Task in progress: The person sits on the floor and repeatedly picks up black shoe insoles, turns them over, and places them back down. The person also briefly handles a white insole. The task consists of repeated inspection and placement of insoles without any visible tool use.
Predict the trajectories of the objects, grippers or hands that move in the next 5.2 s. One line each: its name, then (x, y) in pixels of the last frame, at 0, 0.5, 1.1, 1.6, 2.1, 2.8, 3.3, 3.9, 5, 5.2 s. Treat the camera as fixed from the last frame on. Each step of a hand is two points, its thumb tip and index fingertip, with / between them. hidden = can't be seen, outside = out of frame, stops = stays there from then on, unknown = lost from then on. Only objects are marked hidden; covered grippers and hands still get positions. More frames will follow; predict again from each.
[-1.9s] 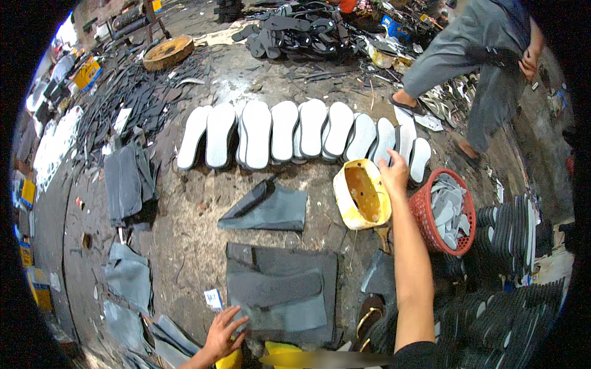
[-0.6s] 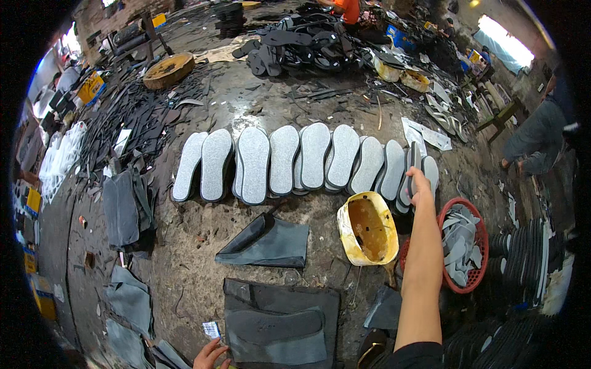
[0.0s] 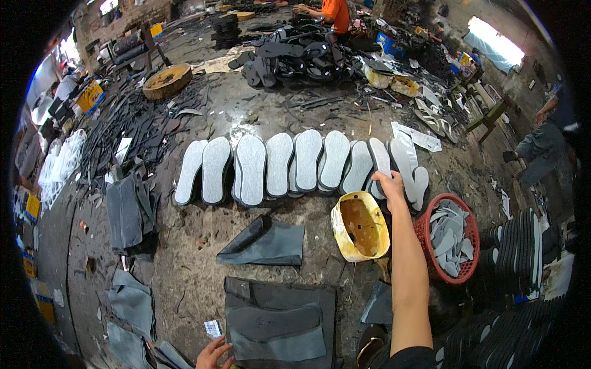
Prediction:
black insole with pale face: (380, 163) (377, 159) (359, 167) (197, 176) (183, 223) (178, 283) (261, 353) (280, 345) (289, 345) (292, 345)
black insole with pale face: (404, 168) (404, 168) (392, 160) (424, 169) (419, 189) stops
left hand: (232, 360)/(230, 346) (334, 199)/(324, 187) (357, 176)/(351, 161) (191, 194)/(180, 167) (169, 257)/(162, 219) (183, 310)/(169, 264) (181, 351)/(198, 314) (236, 342)/(235, 336) (266, 356)/(269, 345) (273, 356)/(278, 343)
right hand: (375, 176)/(391, 173) (370, 173)/(375, 172) (388, 189)/(405, 167) (410, 172)/(431, 180) (203, 250)/(201, 234) (219, 352)/(226, 315) (398, 302)/(398, 271) (324, 332)/(328, 321) (321, 334)/(330, 323) (332, 334)/(345, 322)

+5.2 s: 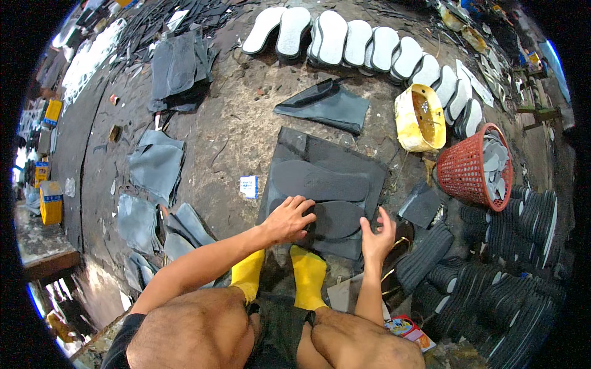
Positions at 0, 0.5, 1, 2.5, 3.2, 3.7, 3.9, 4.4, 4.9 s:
grey-black rubber sheet: (319, 201) (352, 186) (370, 174) (322, 226) (316, 207) (313, 199) (309, 206) (315, 208) (228, 95)
left hand: (302, 233)/(314, 217) (300, 158)/(322, 174) (314, 195)/(334, 184) (284, 242)/(295, 187) (262, 199)/(270, 186) (274, 253)/(277, 224) (275, 248)/(278, 223) (269, 210)/(265, 197) (167, 113)/(177, 112)
right hand: (366, 221)/(383, 212) (360, 236)/(376, 209) (391, 216)/(410, 173) (359, 189)/(368, 181) (331, 182)/(334, 141) (288, 232)/(293, 204) (330, 217)/(344, 195) (360, 219)/(356, 218) (379, 182)/(386, 172)

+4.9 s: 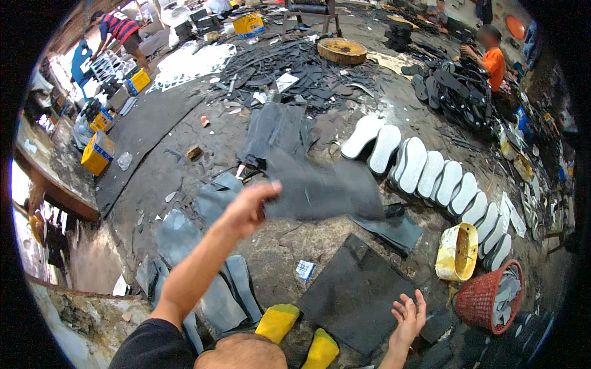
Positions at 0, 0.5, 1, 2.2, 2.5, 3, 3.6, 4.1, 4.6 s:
grey-black rubber sheet: (320, 189) (285, 127) stops
grey-black rubber sheet: (392, 229) (395, 223) (391, 228) (354, 291) (354, 293) (367, 297) (368, 292) stops
left hand: (276, 186)/(281, 188) (374, 224)/(374, 202) (366, 204)/(367, 212) (320, 306)/(337, 263) (305, 305)/(330, 264) (314, 305)/(343, 273) (284, 293)/(291, 279) (296, 286)/(299, 271) (315, 268)/(320, 250)
right hand: (411, 299)/(417, 292) (381, 249)/(387, 234) (397, 265)/(398, 262) (349, 307)/(376, 284) (353, 329)/(381, 299) (366, 340)/(395, 317) (488, 227)/(492, 226) (395, 173)/(423, 168) (396, 176)/(429, 168)

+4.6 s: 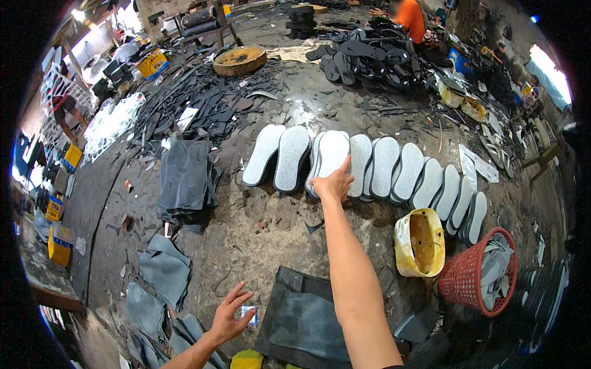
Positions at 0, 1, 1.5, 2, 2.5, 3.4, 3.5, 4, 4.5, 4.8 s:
grey-black rubber sheet: (307, 325) (307, 325) (307, 325) (307, 325) (307, 325) (318, 323) (324, 343) (334, 326) (304, 334) (288, 368)
black insole with pale face: (331, 159) (333, 305) (321, 336) (320, 335) (328, 336) (324, 338) (330, 336) (324, 331) (315, 323) (307, 317)
left hand: (256, 313)/(252, 295) (263, 319)/(269, 296) (278, 327)/(277, 317) (276, 329)/(272, 321) (312, 349)/(315, 340) (301, 347)/(311, 337) (302, 343)/(313, 332) (295, 357)/(308, 328) (287, 364)/(296, 332) outside/(288, 343)
right hand: (314, 184)/(353, 159) (418, 303)/(415, 280) (357, 346)/(370, 336) (355, 344)/(367, 335) (357, 339)/(365, 334) (389, 342)/(393, 337) (385, 346)/(386, 337) (349, 356)/(360, 338) (369, 355)/(424, 327) outside

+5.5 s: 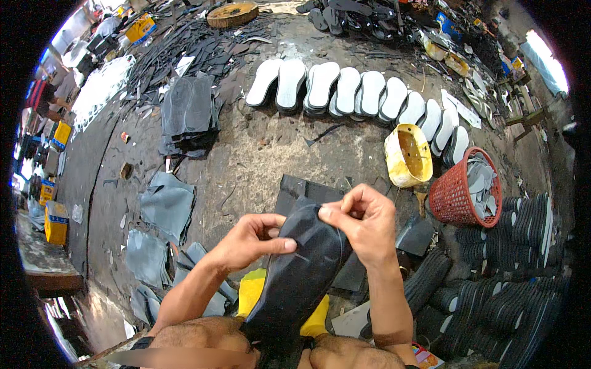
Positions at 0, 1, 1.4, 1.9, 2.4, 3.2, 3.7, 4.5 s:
black insole with pale face: (459, 145) (459, 145) (462, 143) (464, 143) (452, 142) (344, 146) (320, 205) (320, 237)
grey-black rubber sheet: (300, 268) (313, 227) stops
left hand: (291, 247)/(296, 231) (254, 201)/(255, 186) (294, 273)/(298, 256) (284, 269)/(286, 252) (280, 272)/(283, 254) (295, 178)/(293, 165) (269, 202)/(272, 191) (279, 237)/(276, 232)
right hand: (327, 212)/(338, 189) (344, 208)/(349, 198) (441, 146)/(451, 144) (442, 136)/(452, 139) (460, 129)/(459, 136) (326, 162)/(334, 139) (385, 182)/(379, 179) (359, 233)/(366, 225)

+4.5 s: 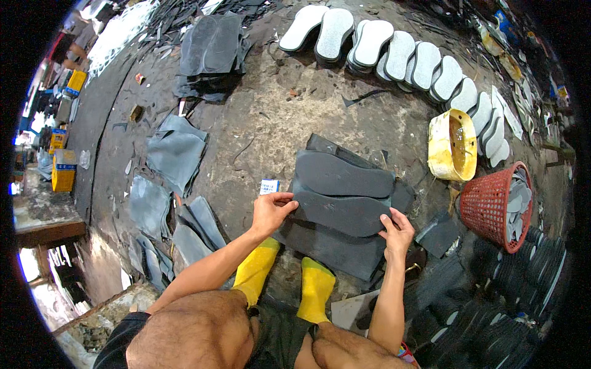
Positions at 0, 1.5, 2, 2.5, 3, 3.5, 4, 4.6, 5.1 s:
grey-black rubber sheet: (342, 196) (403, 207) (377, 248) (367, 262) (349, 260) (333, 215) (339, 204) (342, 204) (322, 209)
left hand: (295, 204)/(292, 197) (335, 217)/(355, 205) (319, 263)/(339, 232) (304, 270)/(325, 238) (291, 272)/(312, 236) (274, 222)/(280, 217) (279, 227)/(292, 212) (309, 233)/(319, 209) (288, 205)/(278, 196)
right hand: (383, 216)/(391, 208) (401, 246)/(423, 208) (409, 221)/(435, 193) (403, 225)/(417, 220) (375, 232)/(381, 202) (326, 147)/(325, 133) (316, 219)/(327, 194) (307, 244)/(314, 209) (372, 226)/(376, 220)

